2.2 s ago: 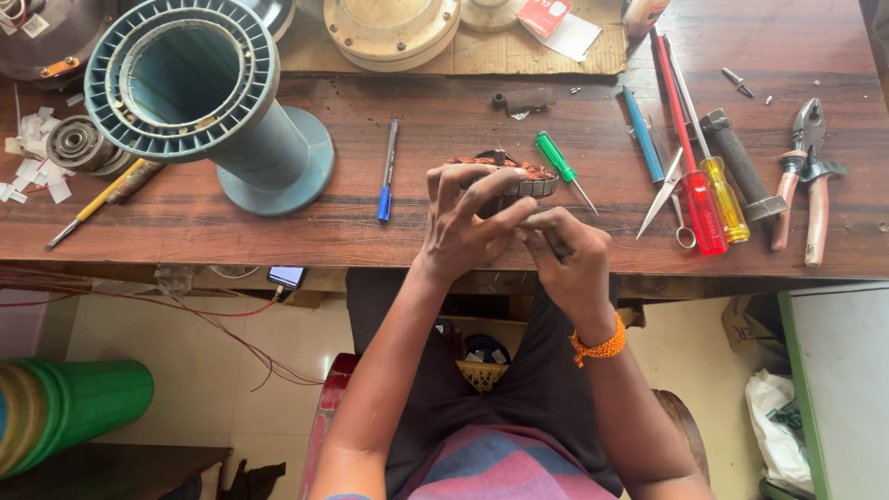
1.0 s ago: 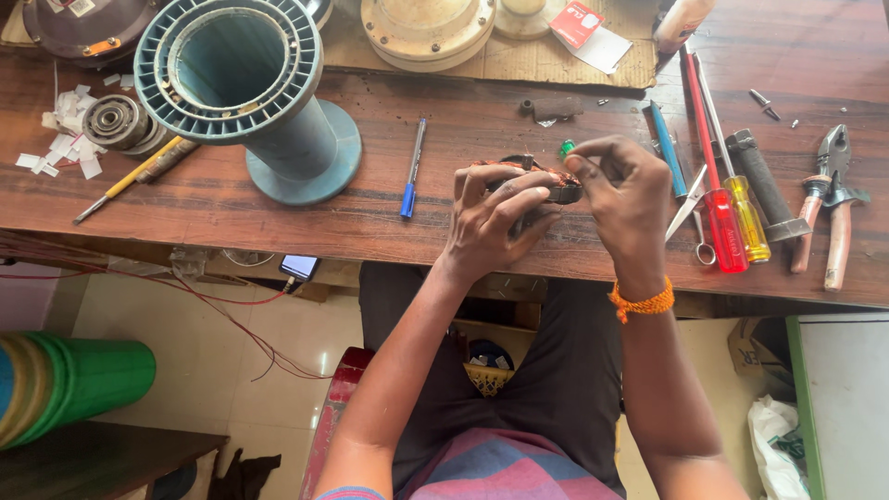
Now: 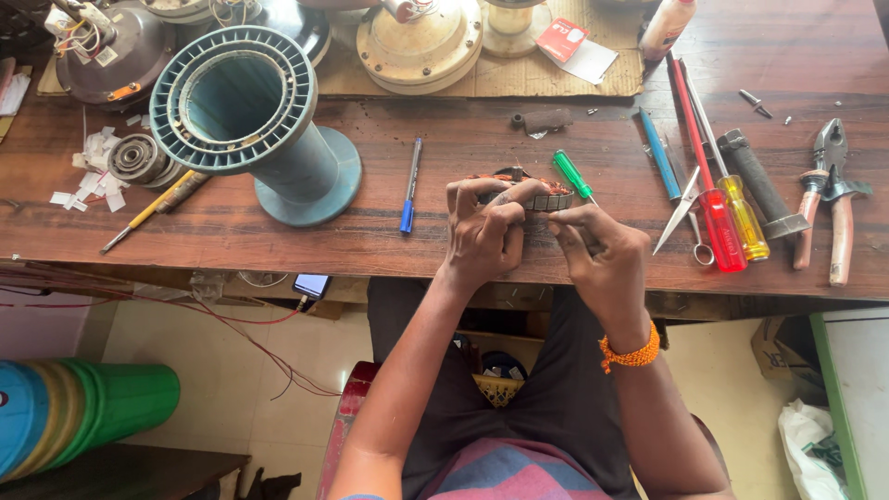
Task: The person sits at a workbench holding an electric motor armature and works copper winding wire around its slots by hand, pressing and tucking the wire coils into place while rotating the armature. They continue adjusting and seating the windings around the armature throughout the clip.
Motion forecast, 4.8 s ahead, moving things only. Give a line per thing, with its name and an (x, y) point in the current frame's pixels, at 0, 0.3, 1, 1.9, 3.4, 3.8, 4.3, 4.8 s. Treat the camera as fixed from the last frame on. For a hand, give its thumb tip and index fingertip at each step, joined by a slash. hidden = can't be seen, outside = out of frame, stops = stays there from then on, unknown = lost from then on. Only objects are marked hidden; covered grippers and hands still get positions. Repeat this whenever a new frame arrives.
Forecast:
copper-wound motor armature: (518, 193) (521, 190) (520, 183) (527, 182) (530, 161) (540, 156) (525, 166) (523, 163)
left hand: (516, 212)/(517, 212) (519, 220)/(515, 213) (508, 201)/(512, 215) (542, 218)/(549, 208) (541, 188)/(540, 195) (549, 188)/(556, 186) (537, 196)/(538, 196) (536, 190)/(532, 189)
right hand: (554, 220)/(554, 214) (548, 225)/(549, 218) (576, 202)/(577, 195) (543, 223)/(548, 221) (560, 211)/(552, 203) (559, 208)/(553, 204) (546, 219)/(537, 207) (568, 205)/(564, 206)

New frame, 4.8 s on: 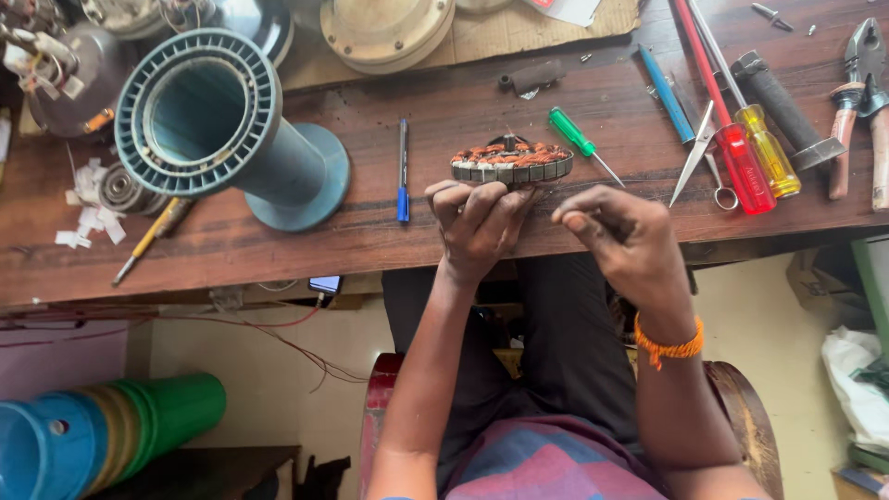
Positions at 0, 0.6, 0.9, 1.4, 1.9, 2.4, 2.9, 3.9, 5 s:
copper-wound motor armature: (511, 162) (511, 155) (524, 149) (536, 157) (543, 151) (543, 153) (542, 150) (553, 153) (545, 160)
left hand: (530, 193)/(524, 195) (523, 181)/(509, 185) (533, 176)/(521, 178) (560, 185)/(539, 174) (575, 199)/(579, 193) (549, 181)/(536, 192) (556, 178)/(540, 185) (574, 192)/(584, 189) (548, 184)/(541, 186)
right hand: (568, 216)/(564, 215) (523, 116)/(523, 113) (566, 115)/(568, 111) (614, 153)/(616, 146) (578, 211)/(578, 202) (597, 170)/(599, 161) (580, 114)/(578, 107) (598, 204)/(603, 200) (596, 164)/(604, 162)

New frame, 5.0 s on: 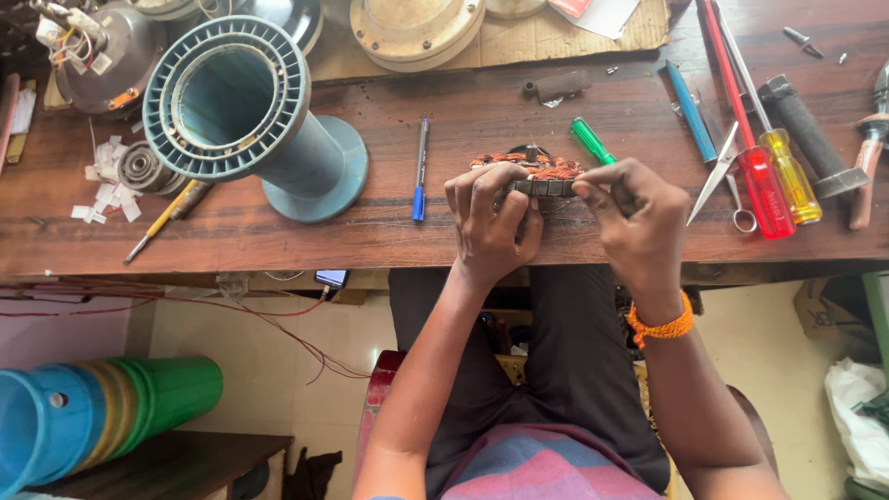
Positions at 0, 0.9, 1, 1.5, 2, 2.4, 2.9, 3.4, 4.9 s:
left hand: (532, 199)/(524, 200) (536, 205)/(525, 211) (534, 203)/(523, 207) (530, 200)/(519, 208) (546, 206)/(550, 204) (556, 205)/(574, 205) (563, 203)/(555, 194) (563, 214)/(546, 200) (536, 204)/(526, 217)
right hand: (579, 182)/(586, 181) (569, 213)/(579, 205) (560, 201)/(571, 194) (548, 154)/(551, 149) (588, 198)/(597, 194) (579, 212)/(587, 210) (583, 218)/(593, 215) (566, 227)/(574, 221) (569, 168)/(574, 162)

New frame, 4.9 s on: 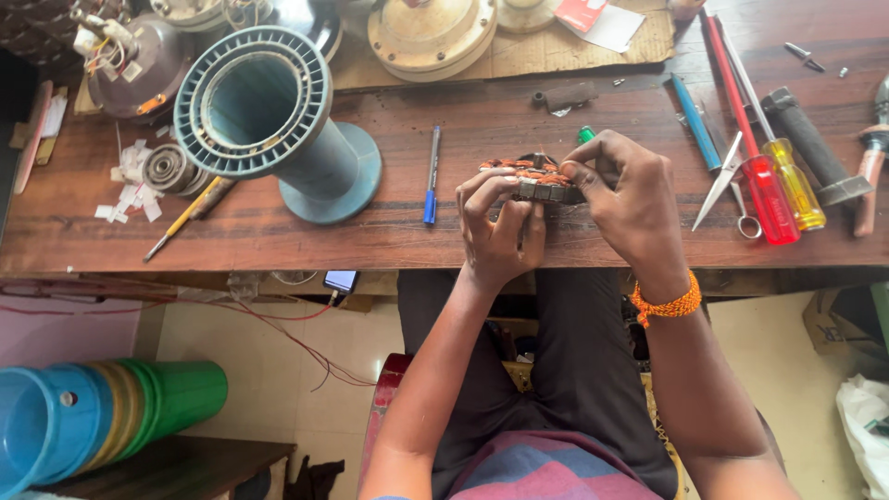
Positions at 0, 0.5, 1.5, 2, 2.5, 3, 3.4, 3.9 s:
left hand: (536, 201)/(525, 214) (544, 200)/(532, 212) (546, 204)/(534, 215) (547, 201)/(531, 213) (553, 207)/(545, 208) (566, 211)/(567, 206) (566, 210)/(553, 218) (545, 210)/(535, 217)
right hand: (568, 166)/(573, 160) (586, 203)/(593, 203) (570, 197)/(579, 190) (561, 160)/(562, 154) (590, 205)/(597, 199) (576, 223)/(584, 221) (588, 231)/(595, 229) (574, 202)/(584, 196)

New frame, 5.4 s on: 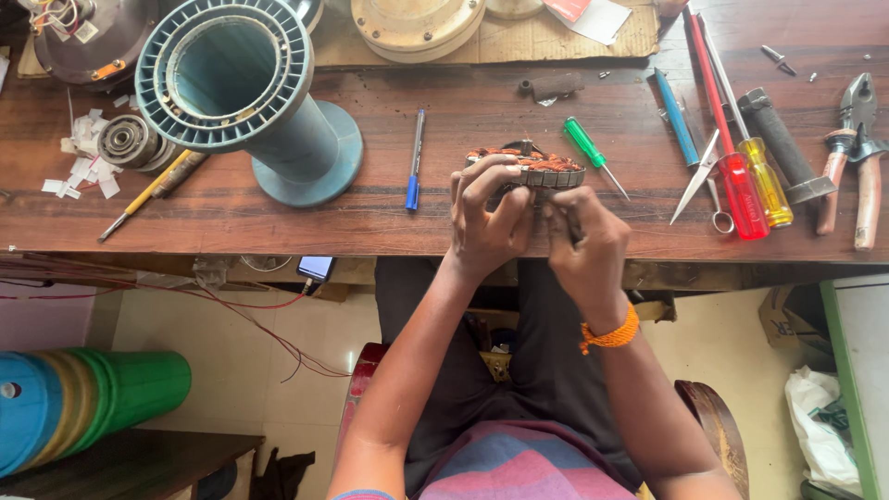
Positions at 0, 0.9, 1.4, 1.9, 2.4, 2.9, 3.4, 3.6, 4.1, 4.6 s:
left hand: (530, 187)/(525, 196) (531, 185)/(519, 195) (527, 183)/(517, 195) (553, 193)/(557, 194) (538, 188)/(532, 199) (530, 180)/(516, 184) (528, 181)/(517, 183) (538, 186)/(533, 186) (553, 194)/(567, 186) (535, 182)/(528, 191)
right hand: (550, 204)/(558, 203) (546, 151)/(552, 149) (548, 139)/(551, 132) (567, 196)/(576, 192) (570, 205)/(578, 196) (537, 140)/(542, 135) (573, 143)/(579, 135) (581, 163)/(588, 157) (564, 194)/(573, 196) (572, 203)/(584, 195)

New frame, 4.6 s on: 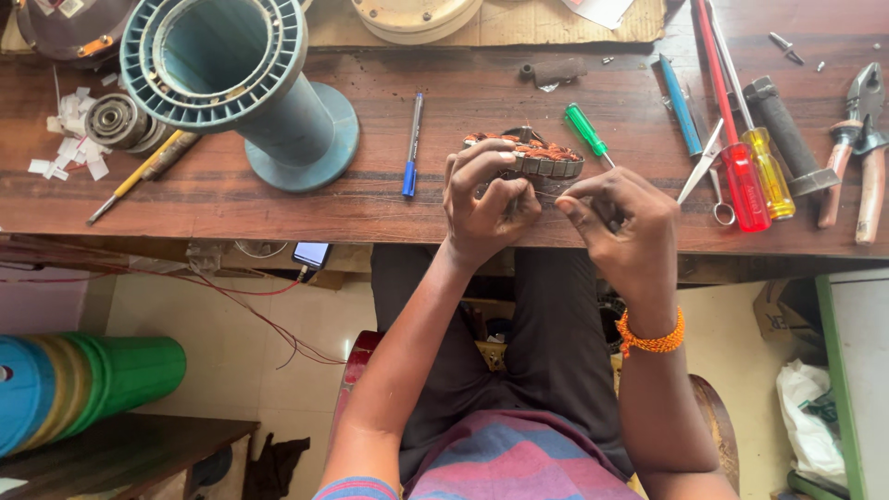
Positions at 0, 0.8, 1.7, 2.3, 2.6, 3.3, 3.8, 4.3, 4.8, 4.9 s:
left hand: (526, 178)/(518, 187) (514, 171)/(504, 171) (531, 171)/(541, 145) (554, 189)/(572, 184) (547, 186)/(551, 185) (545, 184)/(545, 187) (526, 173)/(514, 177) (533, 182)/(525, 178) (557, 184)/(543, 171) (547, 187)/(549, 181)
right hand: (560, 200)/(573, 192) (526, 127)/(534, 127) (568, 171)/(578, 166) (558, 201)/(571, 204) (558, 201)/(570, 204) (550, 219)/(552, 210) (536, 146)/(540, 139) (547, 122)/(551, 120) (564, 190)/(574, 189) (562, 193)/(570, 191)

